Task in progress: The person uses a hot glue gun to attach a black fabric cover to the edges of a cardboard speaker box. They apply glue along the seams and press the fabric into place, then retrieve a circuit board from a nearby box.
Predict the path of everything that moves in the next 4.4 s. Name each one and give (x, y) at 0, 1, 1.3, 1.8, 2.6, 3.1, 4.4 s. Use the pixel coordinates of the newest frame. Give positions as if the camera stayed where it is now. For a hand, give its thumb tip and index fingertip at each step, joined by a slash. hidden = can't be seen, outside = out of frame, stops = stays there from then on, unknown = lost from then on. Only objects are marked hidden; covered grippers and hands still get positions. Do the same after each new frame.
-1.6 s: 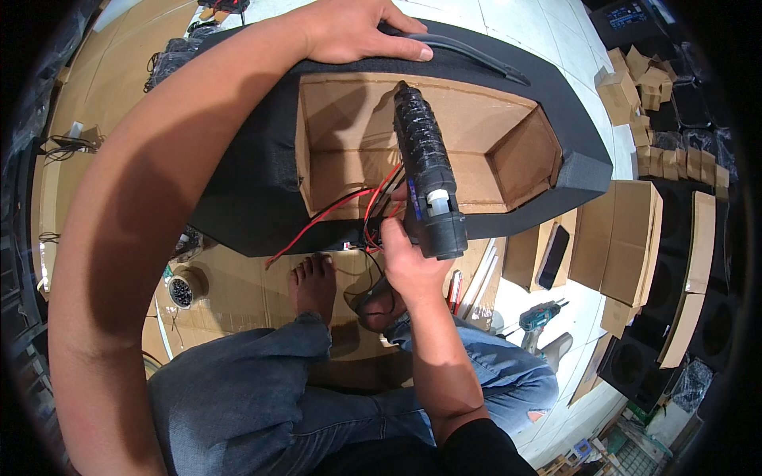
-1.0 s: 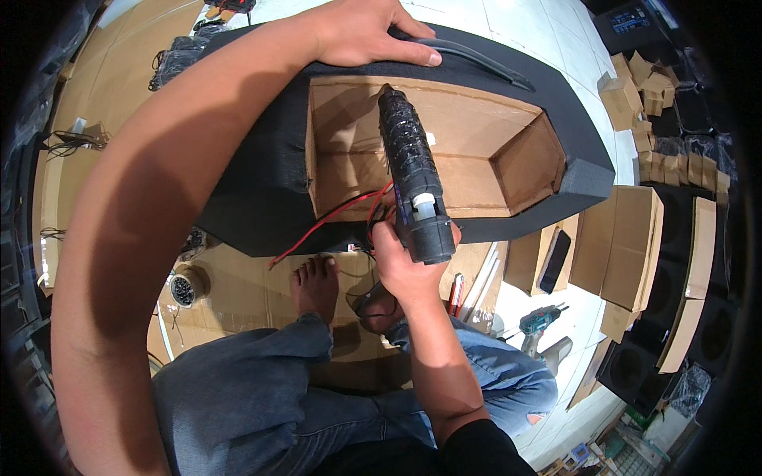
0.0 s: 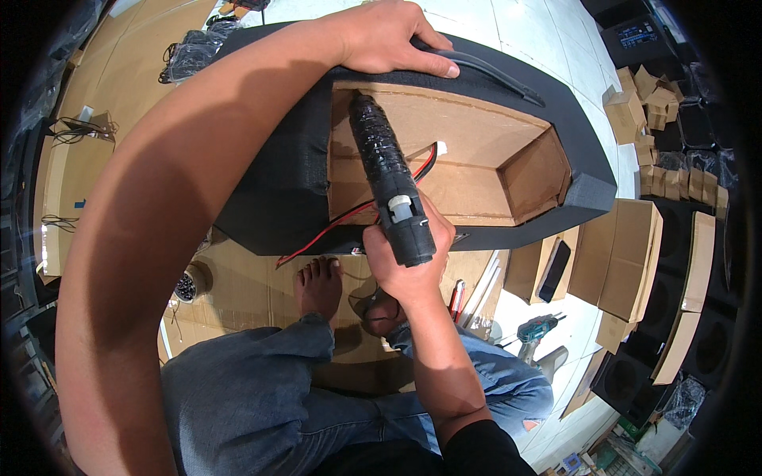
black hot glue gun: (389, 181) (396, 188) (418, 190) (463, 201) (404, 169) (400, 168) (398, 174)
black fabric-covered speaker box: (407, 145) (415, 146) (412, 148) (395, 149) (389, 149) (388, 146) (403, 140)
right hand: (381, 223)/(386, 199) (387, 233)/(395, 211) (396, 238)/(406, 212) (416, 249)/(424, 213) (399, 208)/(411, 177) (395, 206)/(408, 181) (396, 214)/(407, 179)

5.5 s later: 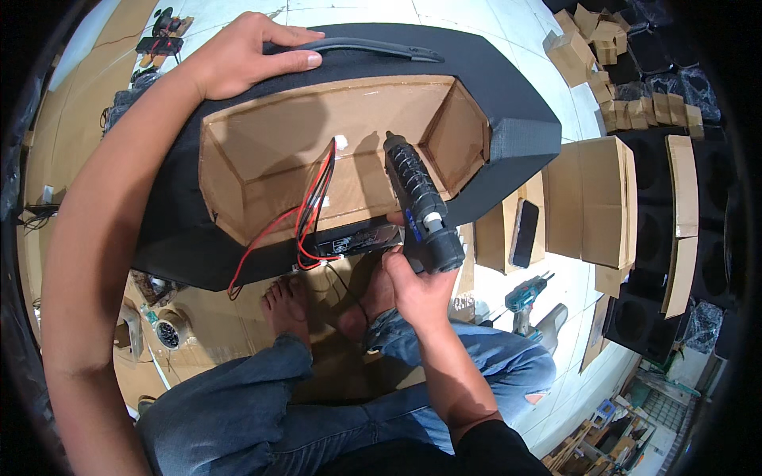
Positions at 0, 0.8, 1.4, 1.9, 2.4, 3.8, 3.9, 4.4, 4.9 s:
black hot glue gun: (420, 202) (407, 255) (405, 271) (399, 344) (469, 345) (481, 314) (464, 307) (432, 144) (433, 40)
black fabric-covered speaker box: (339, 149) (335, 156) (339, 153) (342, 179) (351, 208) (341, 204) stops
red and black wire with connector: (288, 212) (288, 212) (288, 212) (288, 212) (288, 212) (296, 235) (297, 229) (311, 239) (313, 245)
left hand: (308, 63)/(317, 41) (316, 63)/(321, 40) (312, 67)/(319, 40) (306, 110)/(321, 75) (304, 141)/(323, 106) (283, 334)/(276, 328) (280, 330)/(275, 325) (284, 328)/(281, 321) (286, 333)/(290, 294)
right hand: (391, 251)/(401, 213) (380, 297)/(388, 272) (380, 311)/(388, 284) (381, 373)/(390, 342) (420, 380)/(427, 365) (441, 356)/(450, 316) (418, 350)/(428, 308) (383, 198)/(400, 123) (388, 55)/(382, 43)

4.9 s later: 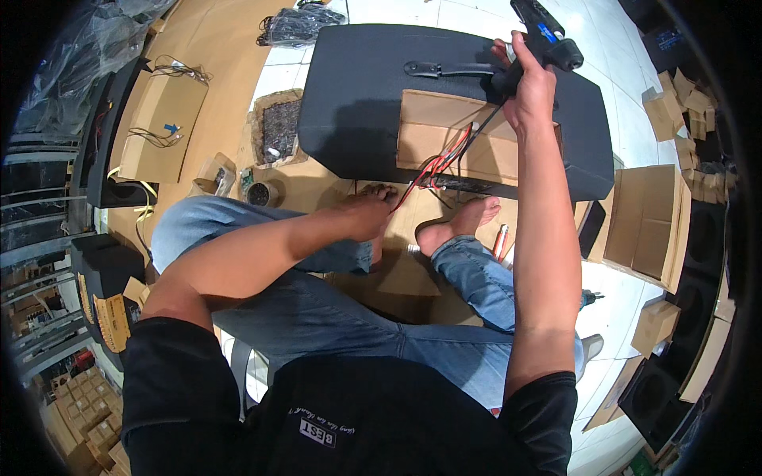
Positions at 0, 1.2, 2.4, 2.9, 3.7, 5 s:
black hot glue gun: (542, 36) (586, 266) (515, 339) (397, 126) (176, 111) (295, 149)
black fabric-covered speaker box: (452, 115) (452, 115) (452, 115) (452, 115) (445, 110) (440, 104)
red and black wire with connector: (423, 170) (423, 174) (465, 161) (412, 187) stops
left hand: (377, 223)/(393, 195) (412, 236)/(403, 222) (497, 211)/(491, 211) (369, 272)/(352, 200) (167, 145)/(187, 141) (272, 170)/(269, 165)
right hand: (517, 35)/(514, 32) (557, 305)/(557, 260) (492, 407)/(479, 358) (341, 206)/(356, 150) (469, 60)/(493, 73) (474, 58)/(499, 76)

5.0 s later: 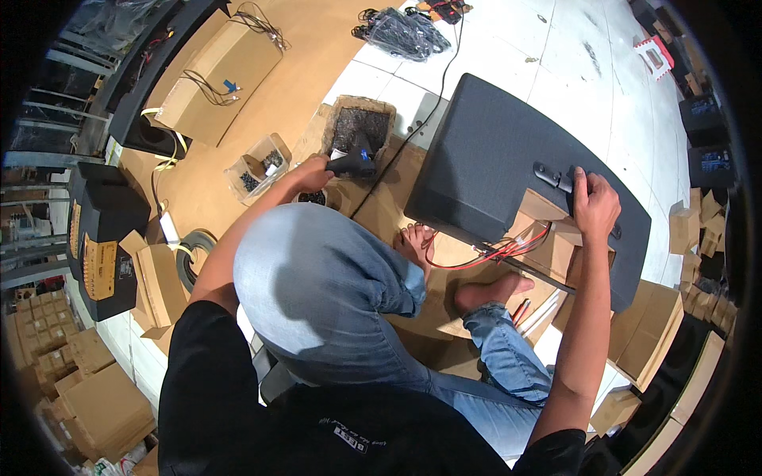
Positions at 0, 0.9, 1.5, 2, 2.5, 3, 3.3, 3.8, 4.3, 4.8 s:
black fabric-covered speaker box: (530, 190) (551, 224) (563, 237) (563, 237) (535, 193) (532, 210) (546, 227) (551, 239) (525, 222) (535, 221)
red and black wire with connector: (476, 261) (476, 261) (492, 239) (482, 232) (479, 212) (497, 262) (493, 269) (492, 291) stops
left hand: (332, 177)/(327, 168) (363, 184)/(385, 140) (451, 272)/(447, 258) (448, 263)/(444, 258) (442, 260)/(439, 253) (462, 308)/(468, 286) (451, 326)/(468, 296) (452, 308)/(470, 266) (418, 219)/(474, 121) (419, 221)/(478, 122)
right hand: (579, 168)/(587, 189) (581, 164)/(581, 174) (483, 279)/(489, 277) (535, 256)/(563, 242) (573, 153)/(575, 143) (570, 182)/(572, 165) (587, 215)/(606, 198) (515, 368)/(527, 355) (503, 356)/(513, 339) (521, 339)/(530, 329)

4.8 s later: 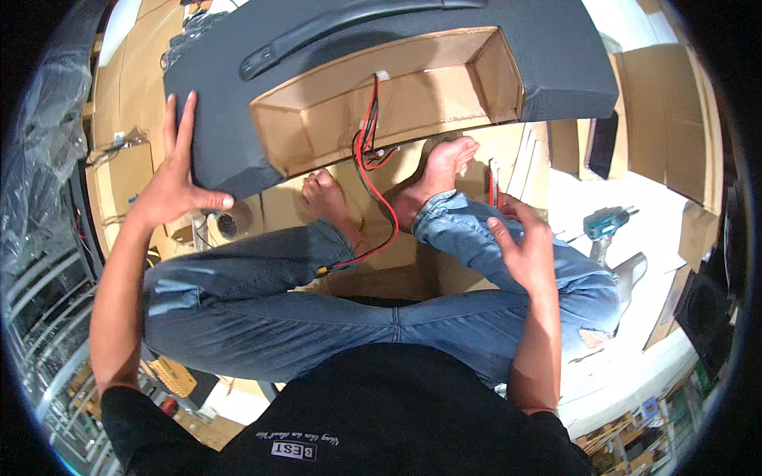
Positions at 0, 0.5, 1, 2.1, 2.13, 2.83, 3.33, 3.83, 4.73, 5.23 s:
black fabric-covered speaker box: (381, 77) (393, 61) (400, 63) (365, 51) (365, 50) (359, 60) (381, 68) (373, 44) (347, 61) (389, 26)
bunch of white glue sticks: (524, 164) (524, 164) (524, 164) (540, 143) (539, 143) (540, 166) stops
left hand: (231, 206)/(191, 92) (238, 176)/(210, 89) (234, 185)/(213, 114) (222, 184)/(189, 108) (222, 183)/(190, 108) (228, 186)/(190, 119) (198, 153)/(203, 134) (210, 104)/(197, 86) (172, 152)/(143, 121) (178, 284)/(165, 274)
right hand: (493, 222)/(503, 199) (561, 333)/(588, 294) (550, 223)/(557, 206) (517, 168)/(524, 164) (519, 163)/(525, 159) (486, 195)/(495, 182) (596, 57)/(596, 60) (619, 73)/(604, 70) (628, 53)/(620, 61) (621, 71)/(611, 74)

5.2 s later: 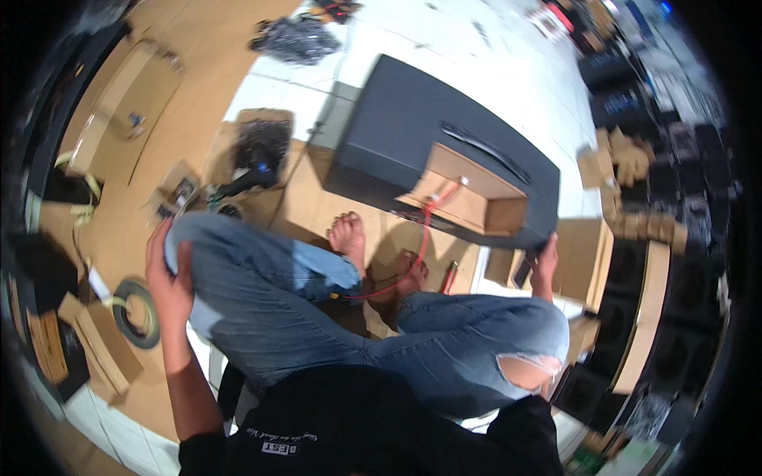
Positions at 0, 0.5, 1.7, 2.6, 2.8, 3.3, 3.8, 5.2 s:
green circuit board: hidden hidden hidden (627, 278) (627, 278) (627, 278) (627, 278) (622, 262)
left hand: (193, 240)/(177, 218) (281, 241)/(270, 209) (312, 273)/(310, 249) (312, 273)/(310, 248) (311, 275)/(308, 251) (315, 276)/(316, 253) (312, 272)/(309, 250) (322, 271)/(321, 255)
right hand: (558, 240)/(548, 240) (535, 263)/(526, 257) (592, 278)/(593, 289) (590, 270)/(599, 281) (589, 280)/(598, 282) (585, 322)/(591, 310) (591, 259)/(590, 263) (587, 268)/(606, 272)

